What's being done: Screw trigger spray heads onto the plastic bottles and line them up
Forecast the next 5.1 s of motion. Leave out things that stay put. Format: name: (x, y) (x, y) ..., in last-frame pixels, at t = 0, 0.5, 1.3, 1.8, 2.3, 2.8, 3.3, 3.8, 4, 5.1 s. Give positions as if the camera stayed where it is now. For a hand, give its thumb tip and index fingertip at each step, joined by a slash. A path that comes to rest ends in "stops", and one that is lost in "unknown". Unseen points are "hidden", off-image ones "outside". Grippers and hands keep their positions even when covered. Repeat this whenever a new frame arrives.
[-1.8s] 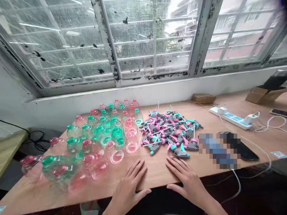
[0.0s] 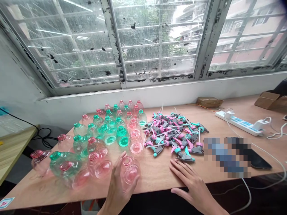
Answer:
translucent pink plastic bottle: (130, 170) (141, 167) (143, 169) (144, 169) (145, 169) (146, 173) (144, 171) (148, 172) (149, 169) (152, 168)
pink and grey trigger spray head: hidden hidden (148, 143) (152, 139) (174, 122) (182, 143) (171, 147) (185, 151) (182, 152) (180, 162)
left hand: (134, 173)/(123, 157) (143, 175)/(131, 152) (146, 180)/(138, 154) (146, 181)/(138, 154) (147, 181)/(140, 156) (150, 190)/(143, 161) (149, 185)/(141, 158) (151, 192)/(138, 155) (139, 172)/(142, 158) (142, 181)/(136, 152)
right hand: (172, 187)/(168, 167) (159, 142)/(154, 142) (149, 145)/(149, 142) (157, 143)/(151, 132) (179, 133)/(183, 123) (174, 149)/(191, 145) (170, 154)/(182, 150) (173, 161)/(176, 156) (170, 165)/(171, 159) (168, 170)/(169, 164)

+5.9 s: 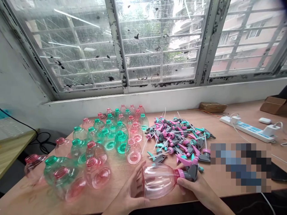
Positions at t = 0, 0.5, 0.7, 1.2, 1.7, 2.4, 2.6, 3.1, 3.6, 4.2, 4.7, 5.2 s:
left hand: (148, 204)/(146, 161) (150, 201)/(146, 164) (148, 193)/(143, 162) (149, 195)/(141, 161) (148, 191)/(140, 159) (151, 200)/(140, 160) (148, 198)/(142, 163) (150, 200)/(140, 160) (151, 197)/(141, 159) (149, 201)/(141, 161) (150, 201)/(140, 160) (149, 198)/(141, 161)

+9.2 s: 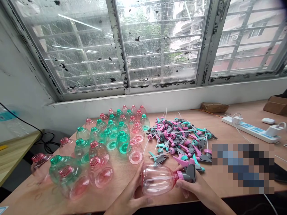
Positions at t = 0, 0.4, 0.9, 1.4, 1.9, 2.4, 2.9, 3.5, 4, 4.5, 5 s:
right hand: (176, 179)/(174, 176) (176, 178)/(176, 174) (177, 177)/(177, 174) (177, 177)/(176, 174) (177, 178)/(176, 175) (176, 179)/(177, 182) (176, 178)/(175, 176) (176, 180)/(175, 177) (175, 181)/(177, 183) (175, 181)/(175, 178) (176, 180)/(176, 179)

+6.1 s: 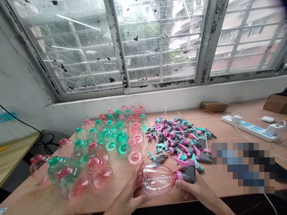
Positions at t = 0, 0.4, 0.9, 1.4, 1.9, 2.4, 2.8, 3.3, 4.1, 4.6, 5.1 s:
right hand: (175, 178)/(175, 176) (175, 179)/(174, 177) (174, 181)/(175, 182) (174, 181)/(175, 182) (173, 180)/(176, 187) (174, 179)/(174, 175) (176, 177)/(175, 174) (176, 177)/(175, 175) (175, 179)/(175, 181) (174, 180)/(179, 187) (174, 178)/(175, 177)

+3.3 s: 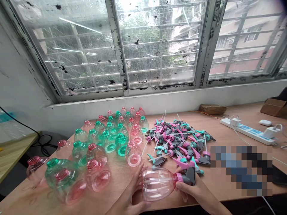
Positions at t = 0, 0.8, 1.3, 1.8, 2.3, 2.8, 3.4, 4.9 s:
left hand: (148, 204)/(142, 165) (149, 204)/(141, 164) (150, 204)/(143, 164) (149, 202)/(143, 164) (148, 201)/(143, 164) (149, 200)/(143, 164) (146, 203)/(140, 162) (137, 178)/(143, 165)
right hand: (176, 180)/(175, 178) (175, 183)/(175, 184) (174, 183)/(179, 191) (174, 181)/(174, 180) (174, 183)/(175, 178) (175, 182)/(176, 186) (174, 183)/(174, 180) unknown

